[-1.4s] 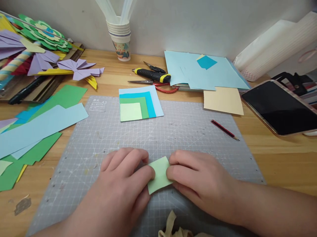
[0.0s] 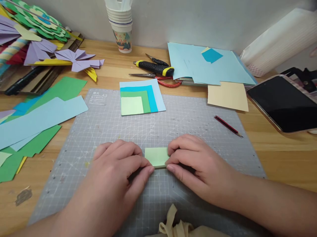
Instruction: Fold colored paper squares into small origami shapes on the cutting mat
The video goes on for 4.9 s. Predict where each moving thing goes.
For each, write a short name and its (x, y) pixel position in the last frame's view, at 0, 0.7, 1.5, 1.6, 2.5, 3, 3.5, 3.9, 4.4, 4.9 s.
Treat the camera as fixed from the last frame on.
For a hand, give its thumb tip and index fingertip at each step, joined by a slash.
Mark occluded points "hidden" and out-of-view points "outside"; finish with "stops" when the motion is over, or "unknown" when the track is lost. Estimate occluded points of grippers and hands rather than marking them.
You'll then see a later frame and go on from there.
small light green origami paper: (157, 157) (159, 171) (162, 171) (163, 167) (166, 156) (155, 139) (157, 141) (165, 166) (158, 161) (158, 161)
left hand: (148, 166)/(150, 172) (142, 168)/(160, 158) (153, 169)/(159, 140) (152, 167)/(157, 146) (151, 157)/(150, 134) (144, 141)/(138, 123) (144, 145)/(139, 126) (139, 178)/(159, 174) (150, 173)/(153, 177) (153, 170)/(146, 177)
right hand: (172, 163)/(172, 172) (178, 166)/(174, 175) (171, 172)/(174, 176) (170, 169)/(176, 173) (170, 155)/(177, 159) unknown

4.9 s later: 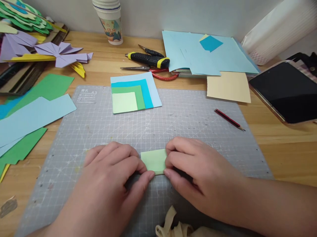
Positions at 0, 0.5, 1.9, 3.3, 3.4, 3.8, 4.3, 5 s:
small light green origami paper: (154, 162) (154, 161) (157, 160) (156, 162) (156, 163) (157, 162) (165, 194) (159, 173)
left hand: (149, 172)/(142, 180) (147, 169)/(139, 176) (142, 172)/(157, 176) unknown
right hand: (170, 167)/(172, 176) (167, 161)/(173, 169) (169, 177)/(173, 182) (177, 184)/(180, 193) (173, 180)/(180, 190) (170, 170)/(170, 171) (169, 196)/(172, 192) (184, 204)/(173, 212)

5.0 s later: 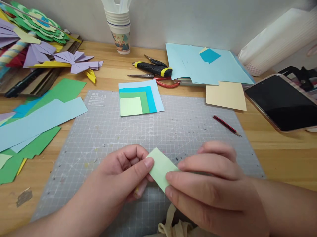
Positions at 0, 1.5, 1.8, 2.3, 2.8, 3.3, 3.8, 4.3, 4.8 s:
small light green origami paper: (162, 169) (157, 155) stops
left hand: (157, 159)/(149, 173) (145, 181)/(153, 185) (144, 182)/(162, 173) (145, 182)/(160, 176) (146, 183)/(157, 180) (148, 182)/(159, 175) (146, 186)/(158, 174) (153, 186)/(163, 175) (149, 183)/(159, 173)
right hand: (184, 196)/(174, 204) (168, 157)/(171, 162) stops

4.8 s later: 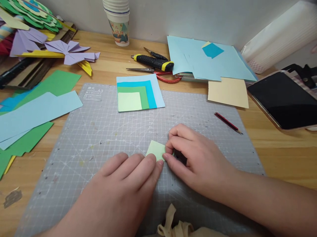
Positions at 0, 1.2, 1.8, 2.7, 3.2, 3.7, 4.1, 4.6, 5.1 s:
small light green origami paper: (157, 151) (157, 151) (157, 151) (160, 152) (160, 152) (158, 151) (158, 153) (164, 163) (160, 156)
left hand: (148, 182)/(158, 171) (147, 184)/(155, 176) (147, 184)/(157, 175) (150, 184)/(158, 175) (146, 186)/(157, 173) (153, 173)/(159, 174) (152, 165)/(157, 156) (149, 165)/(157, 173) (150, 176)/(161, 180)
right hand: (169, 153)/(170, 158) (169, 152)/(171, 158) (170, 152)/(171, 157) (181, 175)/(171, 168) (182, 170)/(179, 174) (170, 159)/(171, 160) (167, 162)/(165, 157) (172, 164)/(176, 158) (175, 163)/(166, 166)

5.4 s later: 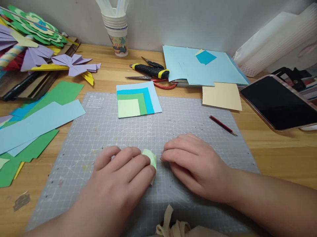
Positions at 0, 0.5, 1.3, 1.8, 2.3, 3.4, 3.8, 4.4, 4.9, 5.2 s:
small light green origami paper: (151, 163) (149, 161) (144, 161) (145, 158) stops
left hand: (149, 174)/(154, 176) (147, 168)/(150, 170) (139, 172)/(145, 179) (142, 164)/(142, 171) (141, 159)/(137, 164) (139, 159)/(135, 167) (142, 158)/(134, 163) (144, 155)/(136, 154) stops
right hand: (170, 161)/(161, 163) (167, 167)/(151, 161) (168, 175)/(149, 169) (170, 178)/(152, 171) (170, 176)/(151, 171) (169, 180)/(150, 172) (168, 179)/(150, 173) (151, 188)/(139, 171) (154, 192)/(143, 173) (160, 187)/(154, 181)

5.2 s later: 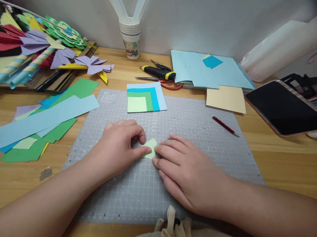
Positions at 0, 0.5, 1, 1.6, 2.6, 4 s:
small light green origami paper: (150, 148) (148, 148) (163, 146) (156, 134) (155, 128) (160, 151)
left hand: (149, 147)/(142, 145) (153, 153)/(148, 151) (163, 153)/(160, 159) (150, 143)/(148, 138) (145, 127)/(145, 127) (153, 158)/(151, 166)
right hand: (161, 172)/(156, 169) (165, 155)/(159, 149) (166, 163)/(169, 167) (174, 148)/(175, 149) (171, 152)/(156, 141) (167, 154)/(166, 160)

